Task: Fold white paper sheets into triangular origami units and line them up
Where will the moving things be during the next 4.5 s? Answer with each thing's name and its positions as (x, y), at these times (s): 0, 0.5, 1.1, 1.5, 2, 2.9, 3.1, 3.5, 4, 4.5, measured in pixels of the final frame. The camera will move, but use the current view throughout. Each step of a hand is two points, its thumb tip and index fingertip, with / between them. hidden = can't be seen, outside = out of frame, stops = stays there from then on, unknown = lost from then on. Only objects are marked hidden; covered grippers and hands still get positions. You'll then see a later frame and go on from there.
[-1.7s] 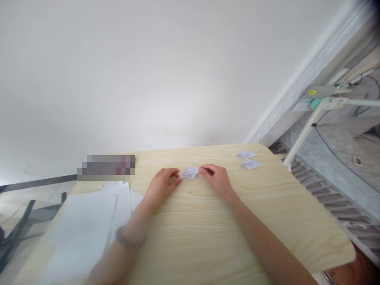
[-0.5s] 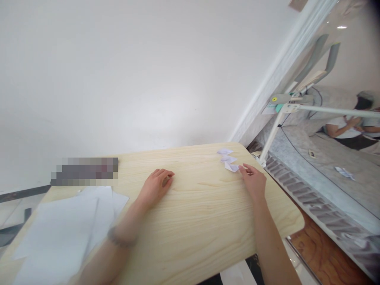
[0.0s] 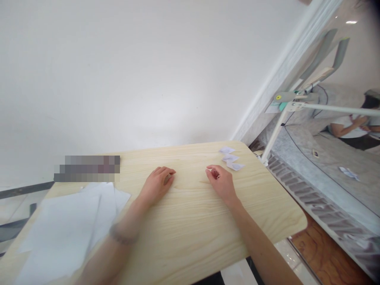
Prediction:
white paper sheet: (66, 220) (66, 220) (70, 231) (63, 235) (127, 207) (167, 176) (166, 175) stops
left hand: (173, 177)/(176, 175) (159, 183)/(164, 173) (93, 213)/(96, 194) (92, 199)/(86, 199) (132, 175)/(135, 178) (160, 170)/(158, 163) (161, 170)/(163, 167) (154, 162)/(161, 166) (150, 162)/(159, 162) (160, 169)/(161, 165)
right hand: (209, 171)/(207, 169) (175, 171)/(172, 169) (168, 175)/(165, 173) (169, 175)/(165, 173) (166, 174)/(164, 176) (176, 172)/(174, 166) (178, 169)/(174, 166) (181, 170)/(173, 172) (174, 174)/(177, 182) (174, 168)/(174, 168)

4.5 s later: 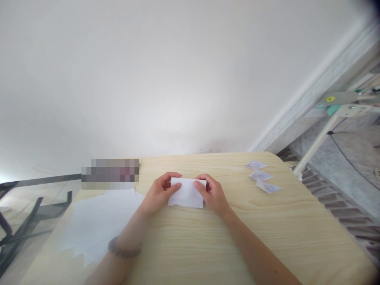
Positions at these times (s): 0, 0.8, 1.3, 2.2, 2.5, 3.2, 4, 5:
white paper sheet: (187, 193) (185, 196) (186, 201) (186, 191) (186, 193) (187, 196) (187, 191) (187, 194)
left hand: (181, 183)/(181, 177) (183, 181)/(184, 183) (183, 186)/(183, 183) (181, 180)/(181, 176) (181, 181)/(181, 177) (183, 190)/(182, 182) (178, 176)/(182, 176) (182, 180)/(183, 177)
right hand: (196, 184)/(195, 181) (196, 183)/(194, 183) (194, 187)/(193, 184) (205, 179)/(198, 174) (199, 186)/(194, 180) (204, 185)/(195, 183) (206, 185)/(195, 188) (198, 183)/(196, 181)

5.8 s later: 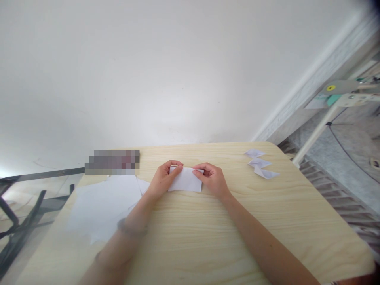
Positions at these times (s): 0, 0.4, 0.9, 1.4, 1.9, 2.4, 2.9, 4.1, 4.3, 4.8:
white paper sheet: (186, 180) (185, 179) (187, 178) (189, 183) (190, 186) (190, 186) (187, 180) (191, 177) (190, 184) (194, 173)
left hand: (183, 168)/(183, 167) (181, 165)/(183, 168) (181, 167)/(182, 166) (186, 171)/(186, 169) (188, 173)/(190, 175) (188, 173)/(189, 176) (180, 167)/(181, 170) (183, 166)/(183, 178) (189, 173)/(188, 173) (188, 172)/(186, 169)
right hand: (195, 172)/(194, 170) (195, 172)/(195, 169) (196, 171)/(195, 168) (194, 172)/(192, 172) (194, 173)/(191, 173) (194, 175)/(192, 176) (205, 172)/(204, 175) (201, 167)/(197, 172) (198, 170)/(196, 176) (206, 163)/(201, 168)

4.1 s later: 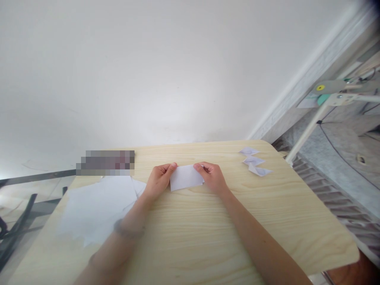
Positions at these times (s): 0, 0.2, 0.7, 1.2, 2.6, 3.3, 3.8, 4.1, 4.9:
white paper sheet: (186, 177) (186, 184) (189, 173) (187, 168) (187, 181) (182, 175) (185, 184) (184, 186) (191, 186)
left hand: (178, 165)/(179, 177) (184, 172)/(183, 172) (183, 171)/(182, 169) (179, 168)/(178, 171) (183, 171)/(185, 172) (176, 166)/(178, 167) (183, 173)/(184, 173) (184, 175)/(184, 175) (179, 173)/(180, 175)
right hand: (196, 166)/(192, 171) (194, 169)/(192, 175) (201, 162)/(196, 167) (200, 163)/(206, 174) (193, 172)/(190, 175) (208, 162)/(201, 164) (193, 174)/(191, 176) (191, 176)/(188, 178) (199, 174)/(197, 177)

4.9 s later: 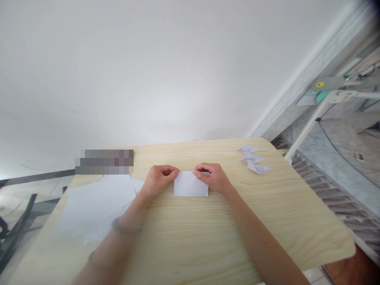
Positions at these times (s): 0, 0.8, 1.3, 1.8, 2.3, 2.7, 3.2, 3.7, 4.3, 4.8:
white paper sheet: (190, 184) (183, 184) (182, 179) (189, 178) (189, 179) (188, 178) stops
left hand: (178, 172)/(179, 174) (181, 171)/(182, 173) (179, 168)/(179, 170) (180, 170)/(180, 172) (184, 178)/(187, 169) (183, 176)/(185, 168) stops
right hand: (198, 172)/(196, 175) (198, 173)/(195, 177) (197, 167)/(194, 171) (198, 166)/(197, 168) (196, 168)/(196, 168) (198, 170)/(193, 167) (195, 176)/(189, 171) (195, 176)/(188, 172) (196, 178)/(187, 176) (196, 177)/(187, 175)

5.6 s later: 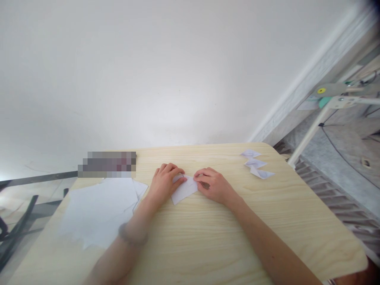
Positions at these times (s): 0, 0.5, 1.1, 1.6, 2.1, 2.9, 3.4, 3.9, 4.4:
left hand: (185, 178)/(185, 174) (188, 179)/(188, 181) (183, 176)/(184, 180) (185, 178)/(185, 181) stops
right hand: (200, 183)/(193, 184) (194, 182)/(193, 183) (203, 180)/(205, 187) (199, 179)/(198, 182) (196, 182)/(196, 184) (198, 178)/(198, 182) (202, 179)/(197, 180) (199, 181)/(197, 184) (201, 179)/(200, 183)

